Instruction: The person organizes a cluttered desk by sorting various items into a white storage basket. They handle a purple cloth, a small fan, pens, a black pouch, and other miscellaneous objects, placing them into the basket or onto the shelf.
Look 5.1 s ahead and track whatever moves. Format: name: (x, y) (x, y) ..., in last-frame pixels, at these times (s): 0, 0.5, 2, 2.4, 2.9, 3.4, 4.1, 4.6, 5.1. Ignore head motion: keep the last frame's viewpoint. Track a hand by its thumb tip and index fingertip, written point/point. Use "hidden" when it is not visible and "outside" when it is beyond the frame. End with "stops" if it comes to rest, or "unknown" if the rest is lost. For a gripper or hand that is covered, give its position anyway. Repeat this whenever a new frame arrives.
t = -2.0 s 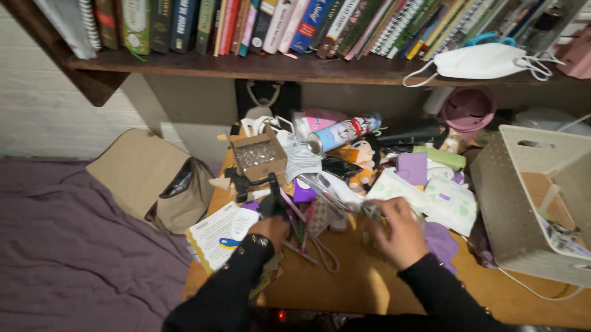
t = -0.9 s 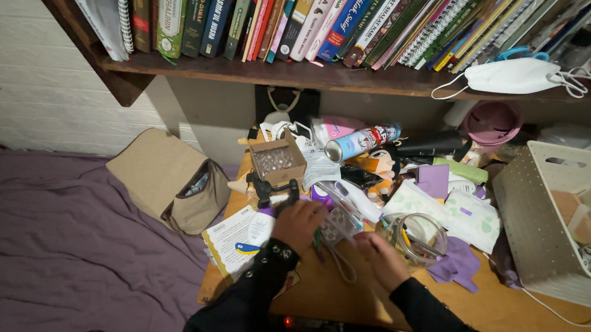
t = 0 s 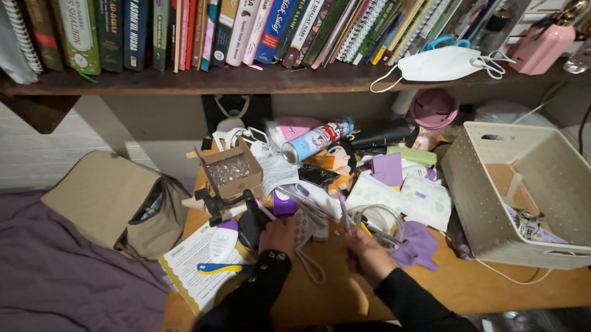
bunch of pens: (346, 219) (344, 231) (362, 222) (362, 219) (342, 224) (346, 230) (347, 235) (341, 237) (339, 233)
left hand: (287, 230)/(290, 220) (334, 217)/(321, 201) (311, 190)/(308, 201) (305, 191)/(304, 205) (323, 217)/(315, 222) (288, 240)/(272, 240) (313, 240)/(310, 239) (297, 215)/(305, 224) (297, 221)/(293, 224)
right hand: (348, 236)/(342, 235) (350, 230)/(341, 230) (358, 221)/(348, 227) (357, 220)/(346, 224) (336, 221)/(324, 228) (332, 235)/(325, 240) (336, 231)/(320, 234) (333, 227)/(323, 227) (326, 234)/(330, 246)

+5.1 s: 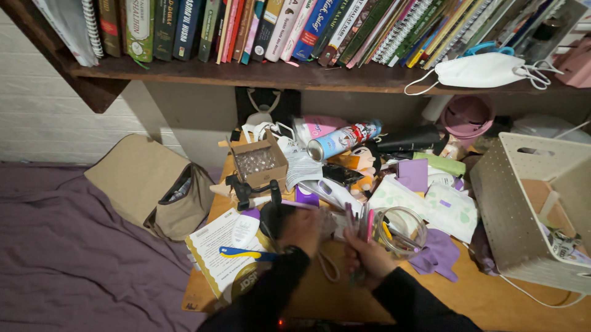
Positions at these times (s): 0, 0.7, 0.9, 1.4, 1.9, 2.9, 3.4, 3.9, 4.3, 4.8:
bunch of pens: (361, 232) (360, 240) (356, 238) (376, 239) (393, 232) (482, 177) (525, 161) (501, 205) (478, 207) (483, 206)
left hand: (321, 216)/(316, 219) (312, 229)/(301, 224) (344, 233)/(334, 225) (306, 216)/(309, 210) (336, 197)/(338, 187) (479, 157)/(477, 146) (521, 152)/(522, 136) (440, 188)/(442, 181) (393, 187)/(392, 179) (396, 213)/(395, 213)
right hand: (349, 231)/(352, 243) (349, 236)/(339, 245) (350, 233)/(339, 242) (365, 231)/(362, 241) (383, 220)/(374, 223) (459, 178)/(449, 181) (489, 172)/(481, 156) (481, 202)/(476, 197) (462, 207)/(458, 207) (464, 200)/(460, 200)

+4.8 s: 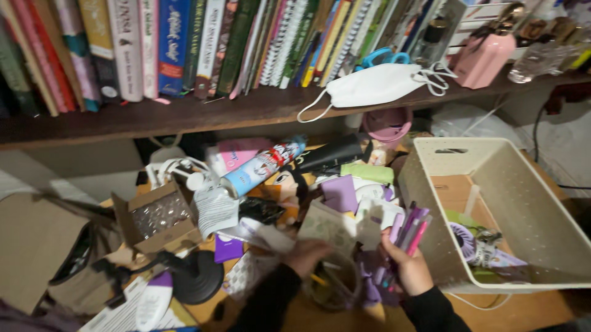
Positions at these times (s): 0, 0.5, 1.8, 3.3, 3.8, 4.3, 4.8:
clear round jar: (332, 281) (314, 322) stops
bunch of pens: (404, 242) (343, 266) (385, 249) (381, 299) outside outside outside
blue spray can: (263, 167) (263, 167) (271, 153) (276, 158) stops
left hand: (326, 249)/(328, 246) (285, 239)/(285, 217) (262, 183)/(265, 184) (332, 284)/(332, 270) (294, 302)/(302, 272) outside/(305, 300) outside/(299, 314)
right hand: (384, 237)/(381, 237) (332, 268)/(330, 263) (364, 249)/(360, 246) (347, 279)/(343, 279) (309, 294)/(309, 288) (313, 301)/(308, 295) (311, 303)/(308, 292)

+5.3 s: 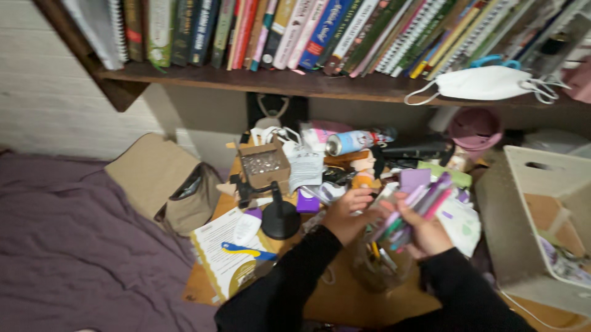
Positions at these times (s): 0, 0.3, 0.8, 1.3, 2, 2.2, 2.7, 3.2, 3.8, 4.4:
bunch of pens: (413, 212) (418, 211) (415, 245) (389, 257) (381, 250) stops
lilac pen: hidden hidden hidden hidden hidden hidden (342, 197) (403, 249) (390, 241) (392, 251)
black pouch: (336, 175) (336, 175) (336, 175) (336, 175) (336, 175) (336, 175) (336, 175) (336, 175) (336, 175) (343, 147)
left hand: (379, 214)/(369, 192) (382, 209)/(378, 194) (376, 267)/(374, 234) (392, 285)/(386, 229) (343, 236)/(342, 221) (331, 248)/(330, 219) (334, 212)/(344, 203) (379, 237)/(387, 239) (345, 201)/(353, 188) (331, 148)/(337, 137)
right hand: (403, 203)/(395, 195) (393, 217)/(388, 211) (386, 243)/(391, 245) (372, 264)/(384, 237) (380, 256)/(385, 230) (376, 261)/(382, 236) (393, 244)/(393, 224) (402, 257)/(404, 244) (394, 259)/(397, 233) (403, 223)/(405, 211)

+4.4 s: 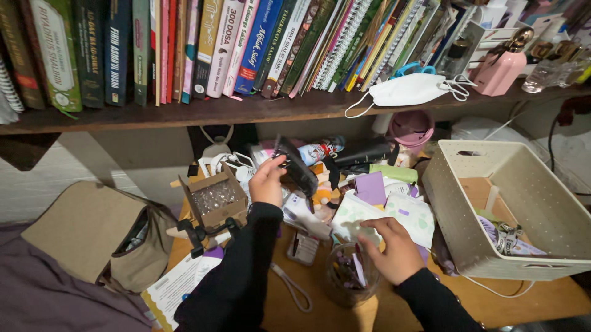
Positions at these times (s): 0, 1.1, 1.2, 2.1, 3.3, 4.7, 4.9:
black pouch: (295, 166) (368, 245) (363, 249) (369, 260) (367, 258) hidden hidden
pale pink wrist strap: (294, 290) (294, 290) (294, 290) (294, 290) (299, 294) (342, 92) (341, 87)
left hand: (282, 172)/(286, 161) (351, 275)/(353, 255) (349, 273)/(349, 253) (290, 247)/(290, 246) (288, 266)/(290, 265) (328, 78)/(332, 77) (322, 75)/(326, 74)
right hand: (364, 239)/(364, 225) (364, 263)/(371, 247) (367, 269)/(372, 249) (371, 262)/(368, 240) (359, 271)/(360, 248) (363, 88)/(349, 77) (358, 86)/(345, 66)

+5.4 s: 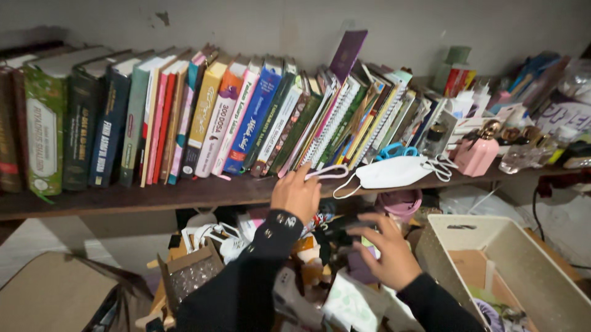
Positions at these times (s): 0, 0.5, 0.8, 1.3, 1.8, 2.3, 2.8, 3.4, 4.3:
black and orange plush doll: (314, 254) (313, 253) (312, 253) (387, 247) (520, 265) (467, 258) stops
white and green sanitary pad: (355, 302) (355, 302) (355, 302) (355, 302) (355, 302) (355, 302) (355, 302) (357, 301) (425, 274)
white and green sanitary pad with purple tab: (395, 304) (395, 304) (395, 304) (395, 304) (395, 304) (395, 304) (395, 304) (401, 291) (421, 264)
left hand: (317, 191)/(314, 187) (322, 284)/(321, 279) (320, 280)/(318, 278) (378, 251)/(374, 244) (527, 322)/(526, 305) (439, 286)/(446, 275) (384, 295)/(389, 284) (346, 309)/(329, 274) (416, 258)/(411, 248)
right hand: (358, 248)/(353, 234) (348, 308)/(341, 294) (363, 313)/(355, 297) (419, 267)/(417, 252) (525, 285)/(553, 262) (471, 278)/(478, 262) outside (395, 287)/(396, 270) (440, 263)/(431, 248)

